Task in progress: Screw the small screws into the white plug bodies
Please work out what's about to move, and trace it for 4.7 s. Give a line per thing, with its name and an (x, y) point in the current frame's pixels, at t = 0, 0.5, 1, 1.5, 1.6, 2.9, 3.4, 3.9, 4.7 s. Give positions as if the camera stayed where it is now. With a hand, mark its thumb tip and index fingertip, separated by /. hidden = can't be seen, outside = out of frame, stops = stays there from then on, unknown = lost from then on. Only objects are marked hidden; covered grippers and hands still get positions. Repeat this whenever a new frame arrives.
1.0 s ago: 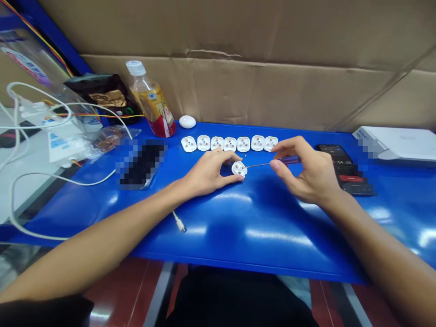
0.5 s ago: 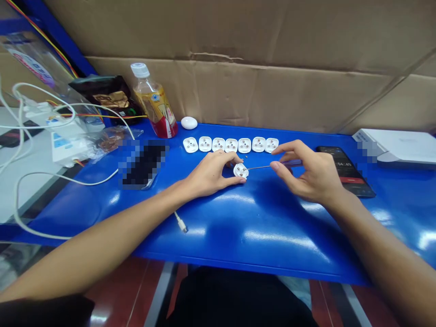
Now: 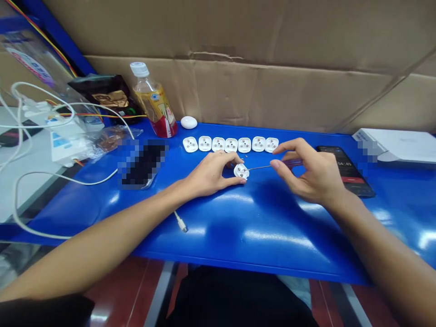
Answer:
red-handled screwdriver: (279, 164) (279, 167) (279, 166) (275, 165) (277, 165) hidden hidden hidden (292, 148)
white plug body: (241, 172) (240, 171) (242, 173) (240, 171) (241, 170) (287, 156) (288, 145) stops
white plug body: hidden (303, 148) (303, 148) (303, 148) (303, 148) hidden (305, 151) (289, 165) (228, 174)
right hand: (272, 164)/(274, 157) (271, 163)/(276, 166) (268, 168)/(270, 163) (266, 165)/(269, 169) (264, 162)/(267, 170) (281, 162)/(283, 148) (290, 154)/(295, 133) (285, 169)/(291, 163) (277, 153)/(283, 151)

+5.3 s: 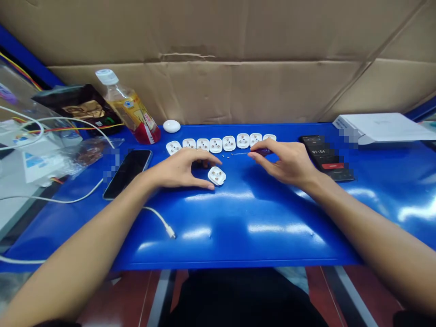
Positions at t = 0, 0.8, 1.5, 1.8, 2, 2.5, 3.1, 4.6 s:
red-handled screwdriver: (258, 152) (257, 159) (254, 155) (253, 156) (253, 157) (249, 170) (248, 171) (253, 163)
small metal screw: (230, 154) (220, 156) (219, 156) (220, 156) (218, 156) (218, 171) (218, 172) (223, 169)
left hand: (218, 190)/(223, 167) (221, 161)/(222, 152) (221, 157)/(220, 154) (224, 161)/(222, 150) (223, 176)/(225, 150) (221, 185)/(225, 170) (222, 186)/(227, 171) (226, 182)/(229, 166)
right hand: (251, 155)/(251, 154) (251, 163)/(247, 161) (250, 159)/(248, 153) (249, 161)/(246, 157) (249, 161)/(246, 159) (246, 172)/(242, 173) (245, 174)/(240, 175) (248, 168)/(247, 164)

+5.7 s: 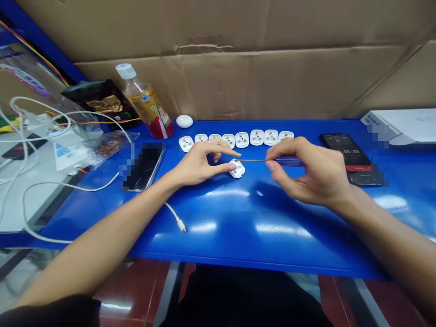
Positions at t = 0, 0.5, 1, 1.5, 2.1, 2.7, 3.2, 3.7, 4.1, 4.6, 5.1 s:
red-handled screwdriver: (274, 162) (274, 161) (276, 164) (272, 164) (269, 166) (268, 168) (268, 166) (268, 162) stops
left hand: (238, 168)/(241, 156) (239, 163)/(239, 159) (239, 167)/(239, 162) (239, 167)/(239, 163) (237, 175)/(238, 161) stops
right hand: (269, 162)/(267, 165) (268, 162)/(270, 162) (270, 165)/(268, 167) (267, 169)/(265, 169) (265, 170)/(260, 171) (265, 175)/(256, 176) (262, 165)/(262, 166) (264, 164)/(264, 161) (260, 165)/(263, 165) (263, 166)/(262, 166) (264, 162)/(266, 162)

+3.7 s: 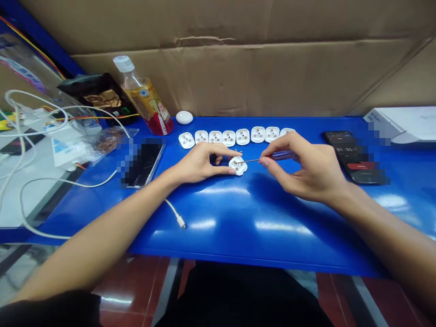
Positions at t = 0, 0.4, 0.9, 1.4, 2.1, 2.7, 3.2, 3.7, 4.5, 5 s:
left hand: (238, 173)/(243, 156) (238, 173)/(243, 156) (238, 171)/(241, 156) (239, 171)/(242, 155) (240, 171)/(243, 156) (239, 171)/(244, 155) (240, 171)/(244, 156) (241, 173)/(245, 156) (244, 175)/(247, 161) (246, 174)/(247, 167)
right hand: (265, 161)/(265, 157) (261, 161)/(264, 162) (264, 162)/(264, 163) (265, 159)/(267, 159) (271, 157)/(265, 147) (268, 156)/(267, 151) (268, 157)/(268, 150) (268, 154)/(269, 146) (266, 152)/(269, 140) (261, 153)/(272, 159)

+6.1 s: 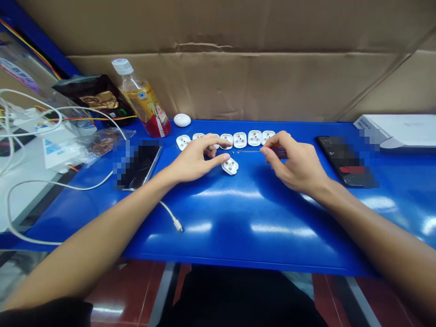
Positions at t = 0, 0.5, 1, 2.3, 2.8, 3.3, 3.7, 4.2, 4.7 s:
red-handled screwdriver: (270, 152) (271, 155) (273, 155) (267, 160) (266, 160) (269, 157) (268, 159) (270, 158) (269, 164)
small metal screw: (238, 152) (232, 154) (232, 153) (234, 160) (233, 160) (232, 155) (232, 158) (232, 156) (236, 163)
left hand: (232, 157)/(234, 146) (234, 158)/(234, 155) (234, 156)/(234, 154) (235, 172)/(235, 154) (235, 171)/(235, 154) (235, 160)/(235, 157) (237, 161)/(231, 158) (236, 160)/(233, 159) (235, 177)/(235, 156)
right hand: (262, 152)/(266, 152) (265, 154)/(266, 158) (267, 154)/(267, 159) (261, 163)/(262, 163) (258, 163)/(258, 163) (264, 162)/(263, 161) (262, 164)/(261, 163) (264, 162)/(264, 162) (266, 166)/(264, 167)

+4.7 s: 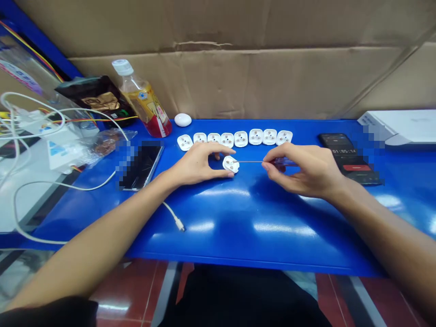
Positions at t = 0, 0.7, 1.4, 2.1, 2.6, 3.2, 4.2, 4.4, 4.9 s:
left hand: (236, 176)/(236, 154) (236, 175)/(236, 159) (236, 173)/(239, 156) (236, 172)/(237, 155) (239, 175)/(239, 159) (240, 176)/(240, 162) (241, 175)/(240, 161) (240, 175)/(241, 161) (241, 176)/(241, 165)
right hand: (267, 165)/(265, 166) (265, 173)/(259, 176) (263, 172)/(260, 172) (261, 170)/(258, 160) (266, 157)/(270, 150) (266, 161)/(265, 151) (262, 157)/(263, 150) (262, 155)/(263, 152) (261, 160)/(262, 161)

